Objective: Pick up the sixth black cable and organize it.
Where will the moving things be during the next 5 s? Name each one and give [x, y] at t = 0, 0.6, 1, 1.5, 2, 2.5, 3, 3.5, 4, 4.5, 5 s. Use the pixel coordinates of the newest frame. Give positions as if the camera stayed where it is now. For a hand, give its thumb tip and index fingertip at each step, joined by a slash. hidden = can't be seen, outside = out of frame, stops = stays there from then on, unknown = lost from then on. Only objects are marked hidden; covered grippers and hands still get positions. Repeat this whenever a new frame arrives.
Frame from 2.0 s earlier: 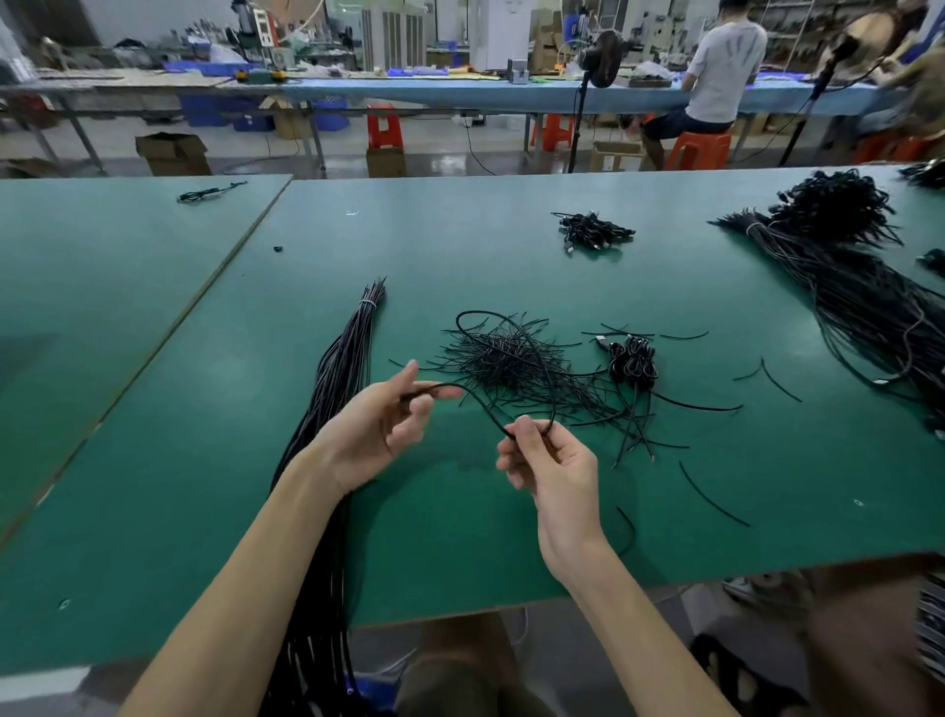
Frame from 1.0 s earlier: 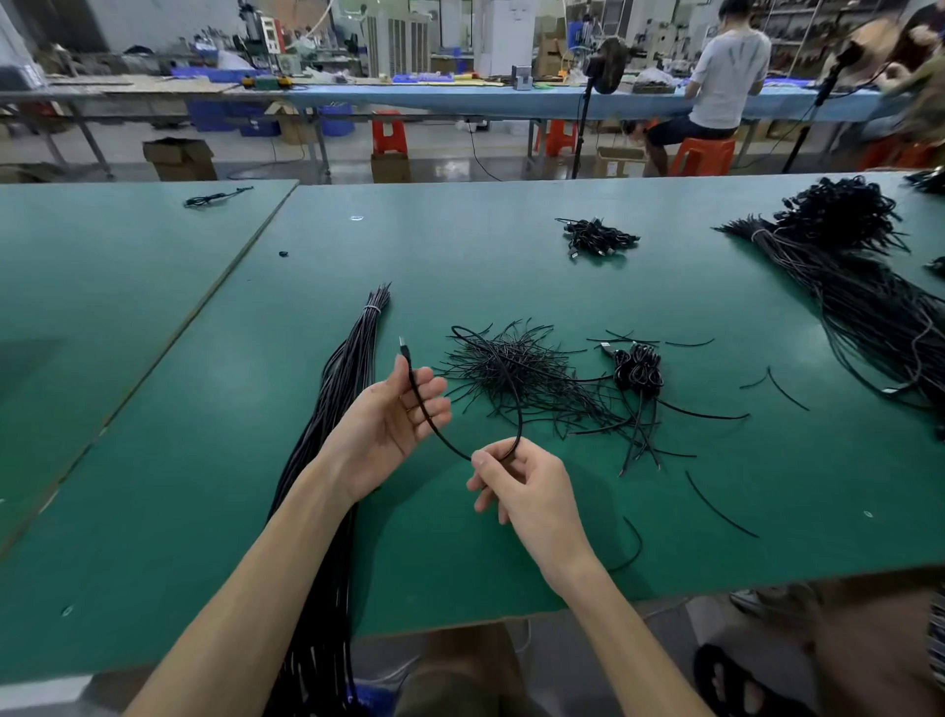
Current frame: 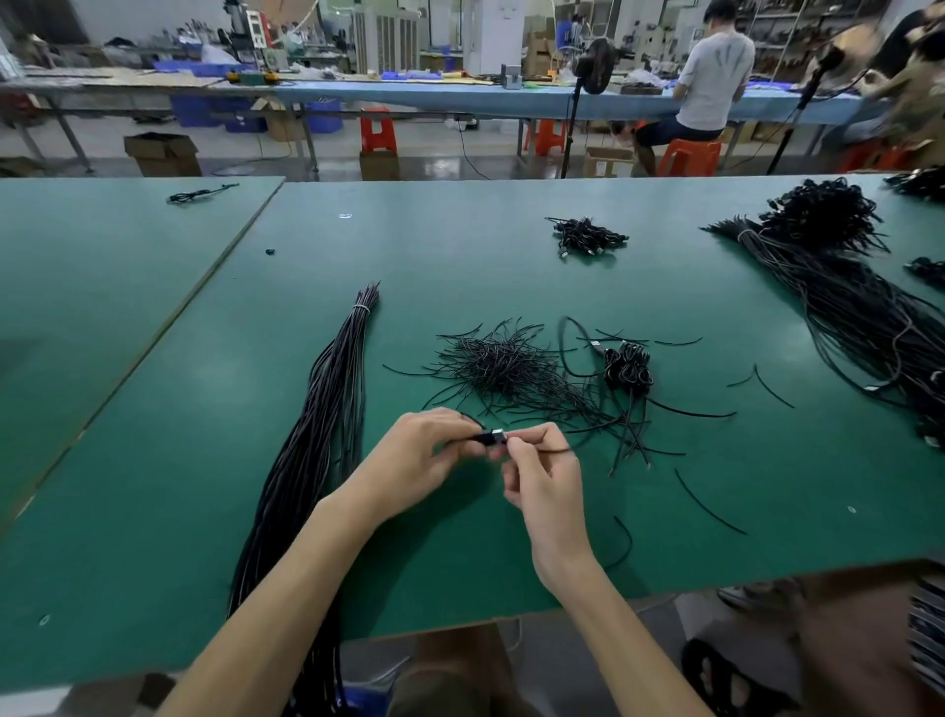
black USB cable: [517, 441] [490, 461] [471, 441] [508, 444] [479, 435] [468, 423] [507, 443] [484, 418] [461, 425] [424, 402] [481, 422]
left hand: [476, 449]/[483, 443] [454, 393]/[482, 409] [428, 369]/[444, 389] [482, 450]/[465, 470] [478, 407]/[498, 417] [427, 371]/[442, 385] [465, 449]/[470, 458] [476, 415]/[490, 421] [447, 391]/[469, 396] [395, 376]/[387, 372] [458, 404]/[461, 429]
right hand: [511, 442]/[508, 449] [471, 458]/[459, 437] [479, 449]/[475, 450] [535, 422]/[503, 445] [492, 438]/[485, 438] [501, 432]/[486, 451] [514, 432]/[491, 431] [502, 443]/[491, 435] [480, 444]/[472, 437] [531, 415]/[475, 474] [483, 444]/[480, 409]

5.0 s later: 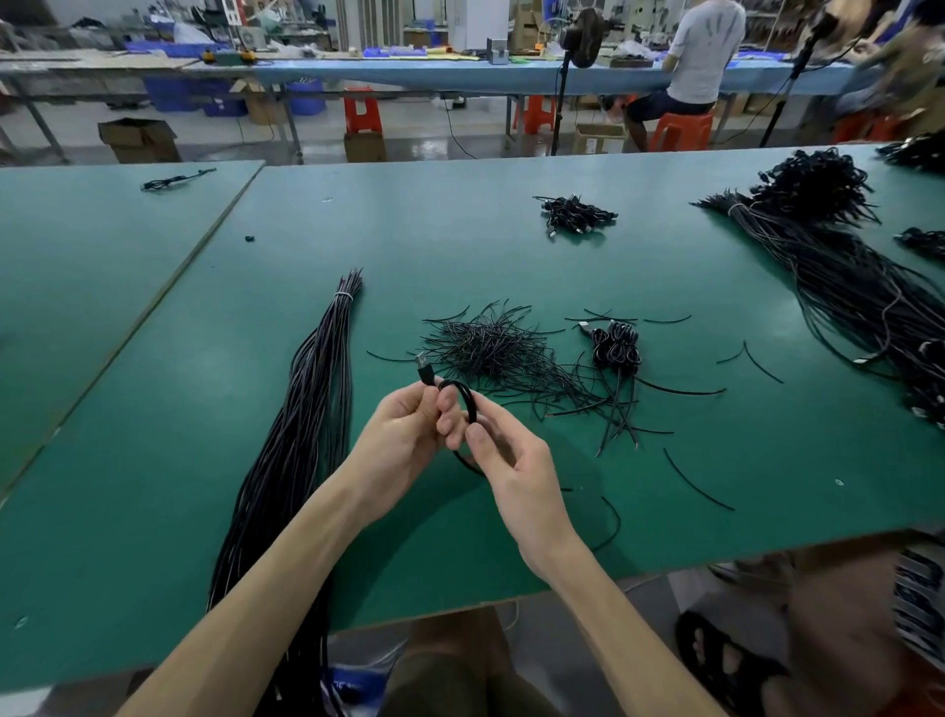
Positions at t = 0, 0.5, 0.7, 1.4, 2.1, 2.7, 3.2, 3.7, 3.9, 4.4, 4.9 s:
black USB cable: [467, 405] [465, 402] [466, 405] [476, 419] [468, 427] [454, 420] [454, 417] [476, 404] stops
black twist tie: hidden hidden hidden hidden hidden hidden hidden hidden [413, 382] [411, 379] [470, 417]
left hand: [442, 388]/[446, 413] [449, 388]/[460, 417] [447, 391]/[455, 419] [464, 398]/[473, 423] [453, 408]/[467, 421] [439, 404]/[456, 406] [441, 400]/[453, 411] [435, 395]/[428, 381] [419, 375]/[399, 368] [393, 381]/[374, 408] [477, 425]/[461, 412]
right hand: [469, 428]/[466, 392] [484, 412]/[472, 390] [468, 423]/[477, 386] [485, 428]/[486, 392] [479, 433]/[475, 399] [468, 432]/[470, 433] [468, 422]/[461, 427] [490, 407]/[478, 427] stops

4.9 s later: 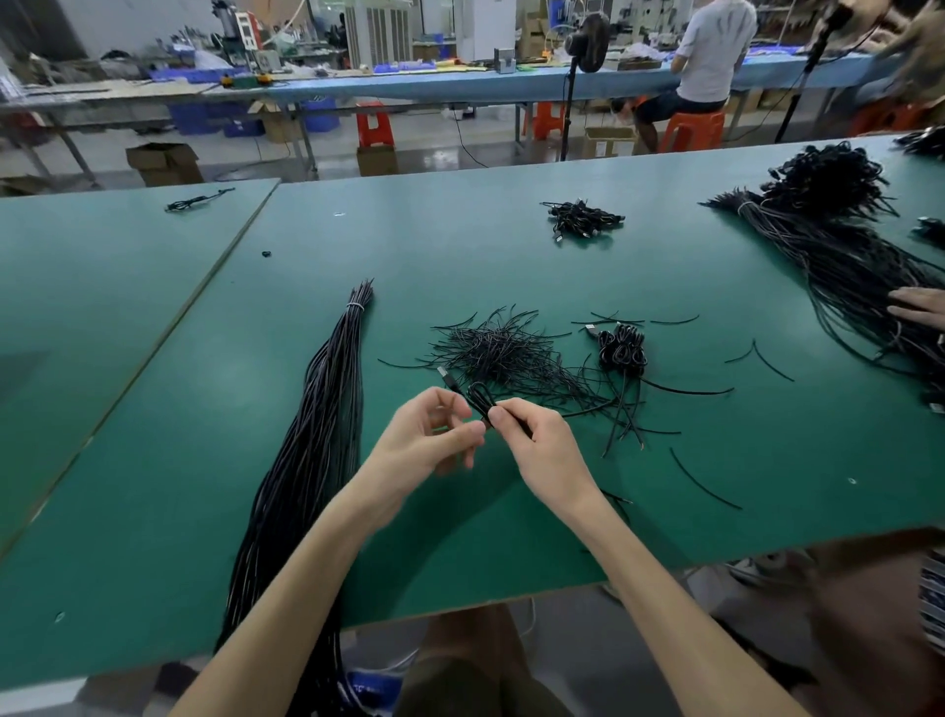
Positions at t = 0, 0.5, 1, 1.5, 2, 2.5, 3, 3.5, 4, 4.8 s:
black USB cable: [486, 407] [488, 413] [489, 418] [486, 426] [498, 419] [480, 422] stops
black twist tie: [475, 420] [483, 422] [482, 424] [489, 427] [496, 430] [486, 447] [485, 448] [497, 458] hidden hidden
left hand: [482, 428]/[467, 415] [484, 431]/[495, 395] [476, 433]/[492, 389] [483, 442]/[502, 391] [484, 426]/[489, 409] [477, 419]/[485, 386] [476, 417]/[479, 392] [497, 442]/[500, 410] [488, 448]/[492, 418] [494, 433]/[486, 428]
right hand: [495, 408]/[487, 427] [495, 409]/[485, 427] [492, 412]/[480, 417] [490, 411]/[477, 420] [507, 399]/[496, 428] [487, 416]/[480, 445] [491, 417]/[480, 444] [493, 420]/[498, 448] [495, 413]/[486, 434] [489, 416]/[485, 406]

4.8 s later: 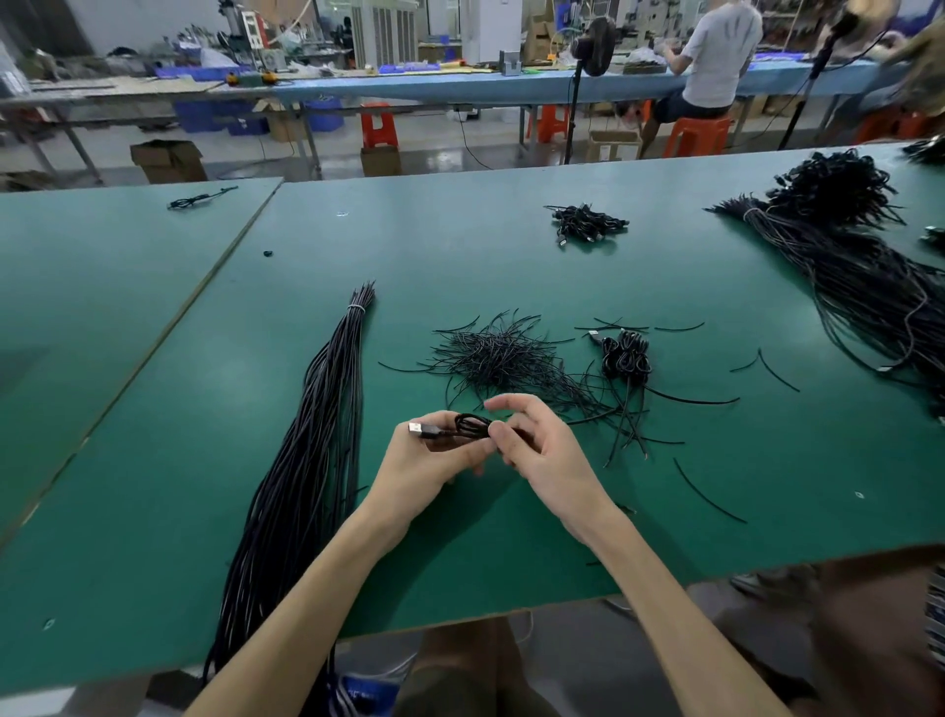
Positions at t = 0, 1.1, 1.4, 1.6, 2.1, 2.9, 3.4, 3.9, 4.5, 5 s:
black USB cable: [478, 427] [468, 421] [467, 429] [464, 430] [469, 424] [476, 429] [481, 429] [483, 432] [497, 420] [498, 420]
left hand: [494, 441]/[486, 435] [481, 438]/[475, 433] [476, 446]/[465, 420] [468, 445]/[468, 417] [478, 439]/[476, 437] [468, 431]/[477, 437] [478, 433]/[473, 434] [480, 438]/[465, 440] [486, 437]/[472, 433] [495, 442]/[497, 435]
right hand: [490, 423]/[486, 413] [492, 448]/[468, 391] [511, 462]/[472, 394] [515, 461]/[473, 393] [496, 432]/[477, 392] [487, 429]/[471, 413] [495, 426]/[477, 424] [496, 430]/[482, 428] [510, 416]/[498, 420] [513, 416]/[500, 418]

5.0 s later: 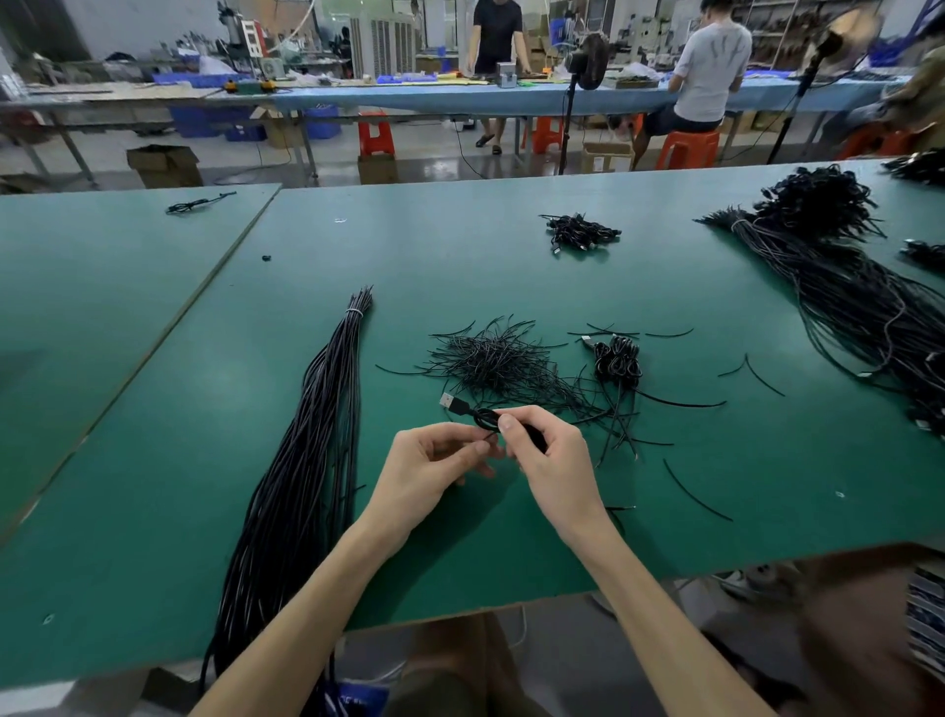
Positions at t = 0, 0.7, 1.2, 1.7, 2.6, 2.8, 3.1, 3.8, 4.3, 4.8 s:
black USB cable: [493, 423] [482, 426] [479, 426] [478, 434] [480, 435] [482, 436] [484, 437] [439, 405] [481, 420] [497, 461]
black twist tie: [492, 436] [484, 438] [482, 438] hidden hidden hidden hidden hidden [472, 432] [473, 433]
left hand: [490, 443]/[492, 437] [479, 444]/[482, 446] [475, 443]/[479, 448] [474, 452]/[471, 455] [472, 461]/[472, 452] [472, 457]/[474, 460] [478, 455]/[475, 455] [426, 415]/[426, 417] [472, 438]/[471, 443] [472, 451]/[472, 445]
right hand: [508, 418]/[494, 420] [494, 425]/[483, 425] [491, 430]/[481, 423] [489, 434]/[481, 431] [491, 432]/[479, 444] [489, 432]/[481, 462] [493, 430]/[490, 468] [462, 473]/[446, 459] [488, 429]/[481, 410] [490, 430]/[479, 456]

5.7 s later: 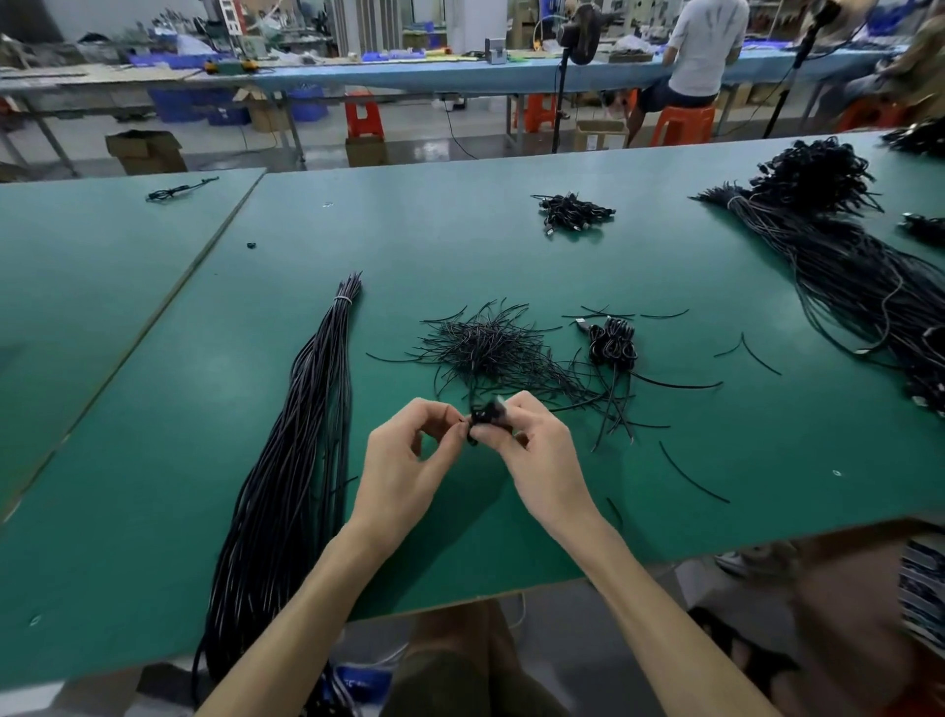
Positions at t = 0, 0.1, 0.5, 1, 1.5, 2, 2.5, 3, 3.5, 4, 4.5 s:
black USB cable: [483, 417] [481, 417] [492, 434] [467, 426] [498, 448] [473, 417] [487, 434] [492, 435] [493, 425] [486, 439] [489, 436]
black twist tie: [468, 423] [469, 424] [483, 434] [457, 424] [489, 440] [466, 422] [478, 432] stops
left hand: [462, 429]/[460, 429] [458, 429]/[459, 427] [474, 429]/[470, 429] [451, 416]/[456, 434] [476, 443]/[476, 440] [461, 417]/[465, 435] [466, 435]/[463, 432] [472, 433]/[468, 430] [473, 418]/[472, 454] [470, 439]/[455, 459] [482, 437]/[472, 439]
right hand: [476, 428]/[470, 427] [474, 421]/[479, 447] [492, 406]/[516, 465] [464, 447]/[454, 397] [484, 402]/[526, 458] [487, 428]/[476, 381] [481, 416]/[504, 458] [486, 412]/[482, 439] [489, 413]/[482, 411] [479, 425]/[476, 428] [489, 417]/[474, 415]

